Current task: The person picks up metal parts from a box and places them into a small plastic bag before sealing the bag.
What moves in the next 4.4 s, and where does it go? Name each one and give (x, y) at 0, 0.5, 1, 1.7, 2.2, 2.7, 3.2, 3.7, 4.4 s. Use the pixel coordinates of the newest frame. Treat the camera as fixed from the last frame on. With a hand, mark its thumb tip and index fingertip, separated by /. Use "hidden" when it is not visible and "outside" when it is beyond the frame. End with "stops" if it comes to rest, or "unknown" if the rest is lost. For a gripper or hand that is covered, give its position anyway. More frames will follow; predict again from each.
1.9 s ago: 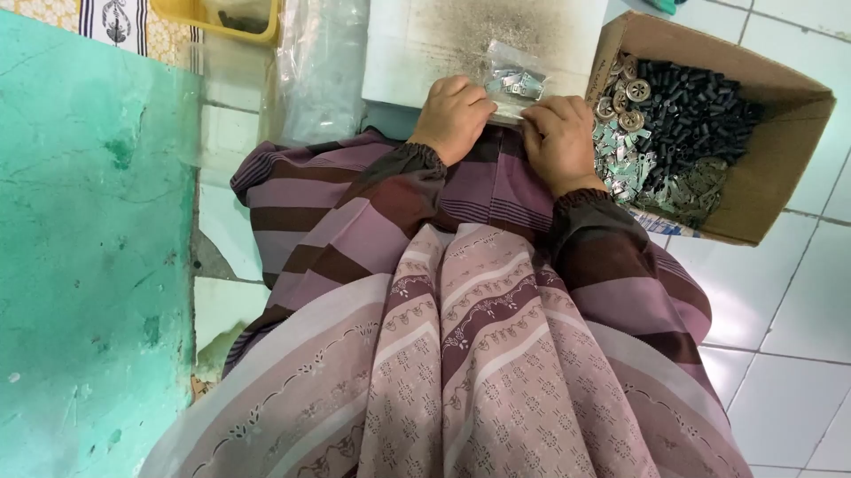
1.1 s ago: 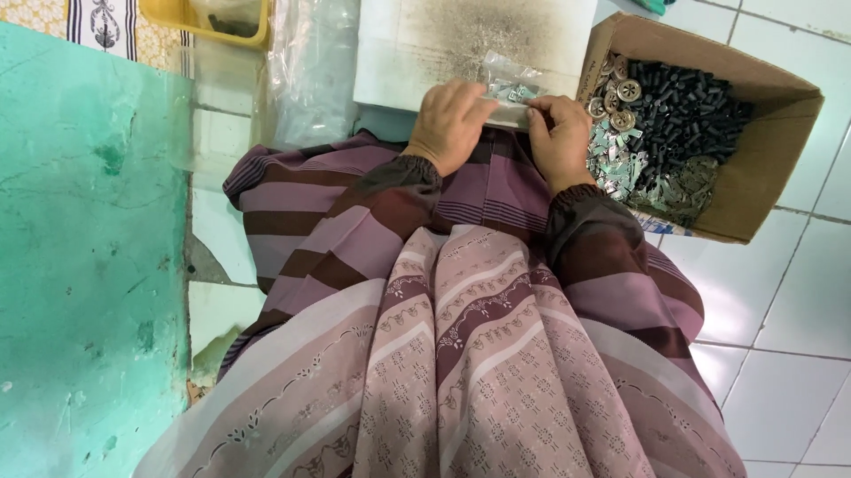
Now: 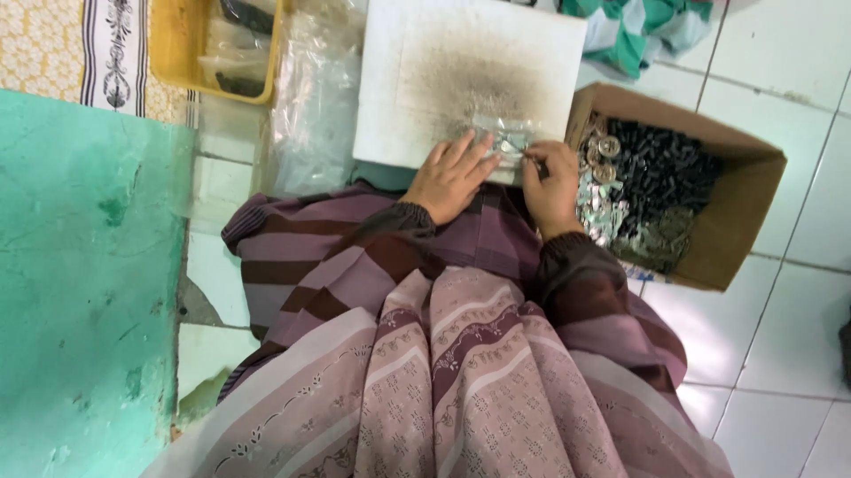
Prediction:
small clear plastic bag of metal parts: (507, 142) (515, 115) (506, 107) (509, 111) (515, 113) (511, 118) (512, 123) (527, 128) (526, 126)
strip of clear tape: hidden hidden hidden hidden outside outside (541, 12) (561, 34) (537, 137)
left hand: (479, 180)/(502, 152) (490, 144)/(506, 118) (480, 137)/(499, 109) (481, 145)/(500, 112) (481, 155)/(505, 116) (481, 155)/(502, 123) (486, 157)/(505, 127) (493, 162)/(515, 128) (496, 166)/(520, 129)
right hand: (524, 157)/(524, 153) outside outside outside outside (538, 8)/outside (542, 20)/(560, 7) (577, 30)/(591, 22) (545, 142)/(558, 134)

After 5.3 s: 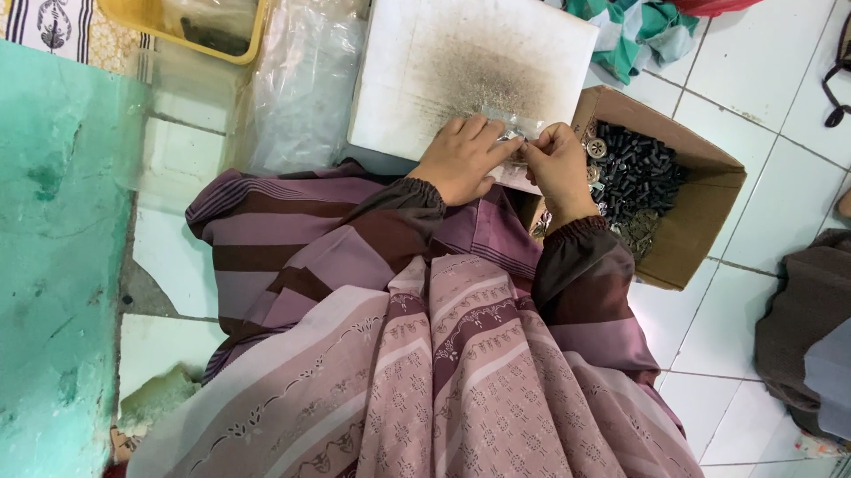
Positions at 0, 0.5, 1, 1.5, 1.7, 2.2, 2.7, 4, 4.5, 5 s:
small clear plastic bag of metal parts: (512, 135) (518, 134) (520, 138) (523, 139) (522, 137) (520, 134) (520, 137) (510, 156) (453, 171) (350, 61)
left hand: (489, 175)/(515, 137) (509, 151)/(517, 133) (506, 146)/(518, 135) (508, 146)/(519, 135) (505, 145)/(517, 130) (498, 134)/(518, 117) (490, 149)/(517, 114) (504, 155)/(498, 120) (443, 131)/(440, 141) (288, 46)/(300, 35)
right hand: (524, 140)/(541, 142) (522, 146)/(536, 145) (526, 160)/(543, 154) (518, 158)/(533, 155) (512, 159)/(540, 161) (508, 168)/(530, 141) (478, 188)/(516, 141) (532, 156)/(529, 151) (477, 153)/(477, 153) (387, 65)/(385, 63)

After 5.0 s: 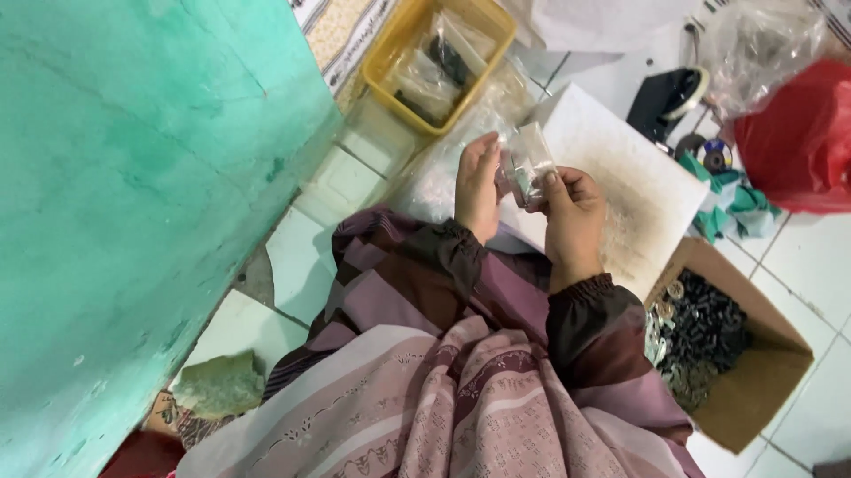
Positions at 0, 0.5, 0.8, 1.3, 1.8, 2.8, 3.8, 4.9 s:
small clear plastic bag of metal parts: (529, 165) (439, 70) (423, 58) (424, 58) (419, 82) stops
stained white box: (605, 193) (605, 193) (605, 193) (605, 193) (605, 193) (605, 193) (605, 193) (544, 238)
left hand: (493, 142)/(494, 136) (425, 80)/(407, 75) (418, 83)/(406, 73) (420, 70)/(415, 61) (522, 190)/(518, 167) (501, 333)/(509, 318) (517, 294)/(536, 282) (457, 240)/(442, 207)
right hand: (553, 175)/(550, 173) (463, 63)/(469, 55) (447, 46)/(441, 41) (449, 69)/(451, 62) (494, 194)/(499, 185) (533, 339)/(555, 341) (565, 329)/(588, 319) (551, 329)/(571, 324)

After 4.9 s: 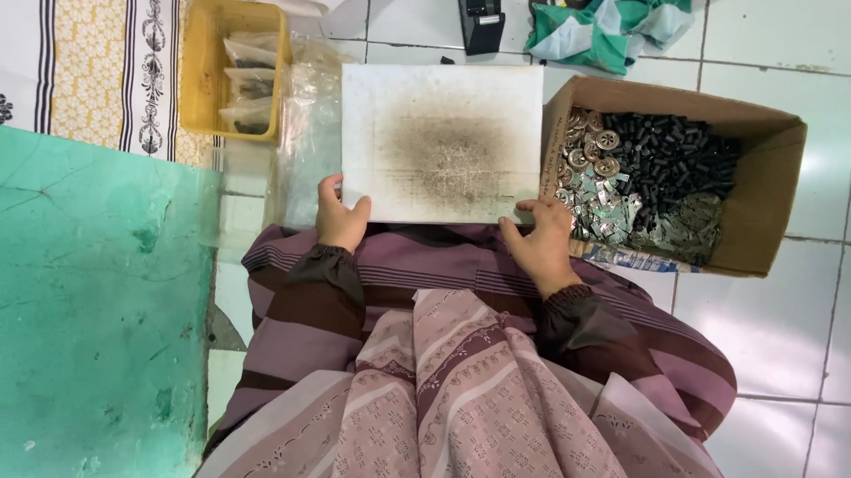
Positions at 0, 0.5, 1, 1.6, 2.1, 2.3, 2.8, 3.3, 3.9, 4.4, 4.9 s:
cardboard box of parts: (669, 177) (669, 177) (669, 177) (669, 177) (662, 166) (661, 167) (669, 167) (659, 165) stops
left hand: (365, 196)/(338, 176) (363, 198)/(343, 175) (361, 201)/(342, 176) (494, 234)/(505, 216) (562, 243)/(557, 234) (565, 239)/(557, 238) (572, 239)/(561, 238) (566, 250)/(557, 239) (588, 236)/(571, 229) (598, 210)/(583, 214) (587, 206)/(603, 194)
right hand: (501, 222)/(518, 206) (505, 236)/(523, 219) (527, 189)/(547, 176) (601, 231)/(625, 203) (644, 256)/(640, 235) (646, 250)/(641, 229) (633, 247)/(632, 239) (629, 236)/(626, 240) (649, 214)/(645, 206) (627, 216)/(631, 212) (616, 213)/(620, 210)

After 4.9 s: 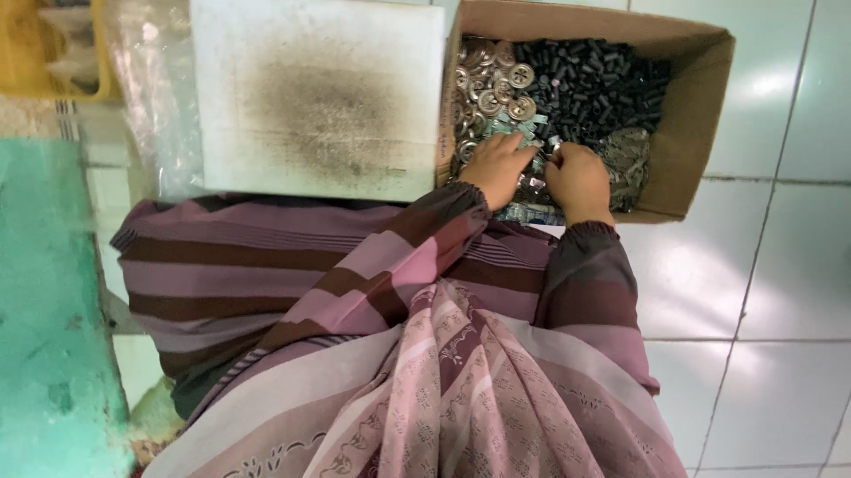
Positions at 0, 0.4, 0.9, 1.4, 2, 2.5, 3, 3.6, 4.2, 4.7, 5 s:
flat silver metal part: (553, 149) (548, 145) (419, 157) (358, 110) (376, 125) stops
flat silver metal part: hidden hidden hidden hidden hidden hidden hidden (601, 158) (438, 165) (370, 134) (366, 135)
left hand: (515, 162)/(534, 147) (504, 155)/(517, 155) (377, 162)/(377, 165) (312, 139)/(315, 129) (396, 199)/(402, 174) (550, 223)/(563, 199) (580, 169)/(587, 166) (577, 169)/(592, 153) (409, 173)/(413, 168) (351, 161)/(352, 145) (356, 163)/(357, 141)
right hand: (552, 166)/(558, 162) (547, 161)/(548, 149) (429, 166)/(425, 160) (365, 115)/(363, 109) (410, 185)/(408, 164) (629, 184)/(629, 169) (619, 171)/(617, 167) (611, 169)/(609, 163) (459, 171)/(456, 158) (383, 140)/(376, 134) (380, 140)/(375, 136)

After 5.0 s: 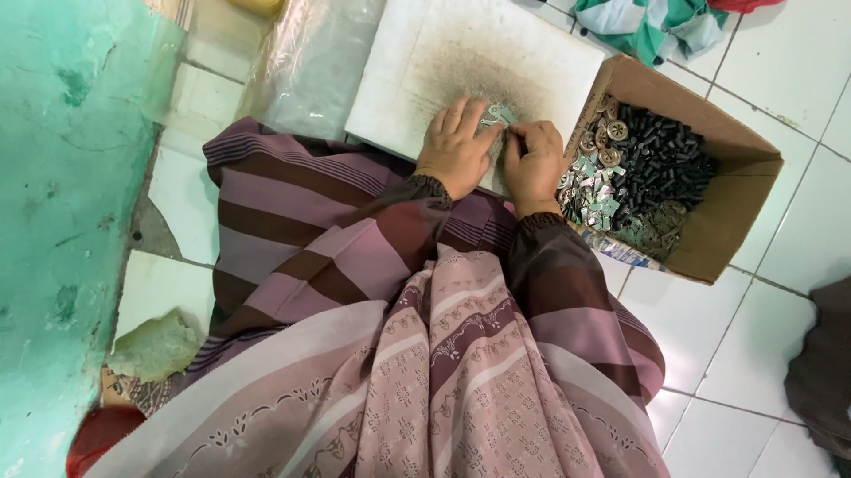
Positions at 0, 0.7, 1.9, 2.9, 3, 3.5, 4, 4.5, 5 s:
flat silver metal part: hidden hidden (637, 234) (510, 140) (501, 133) (500, 127) (495, 144) stops
left hand: (485, 144)/(499, 124) (632, 258)/(640, 246) (619, 247)/(623, 233) (487, 150)/(498, 136) (484, 149)/(494, 130) (484, 153)/(499, 127) (534, 204)/(548, 186) (630, 241)/(637, 239) (615, 237)/(620, 234)
right hand: (510, 132)/(510, 127) (640, 258)/(641, 247) (641, 241)/(646, 234) (521, 151)/(520, 147) (510, 142)/(512, 138) (506, 138)/(514, 127) (548, 201)/(554, 189) (657, 245)/(657, 238) (644, 232)/(634, 231)

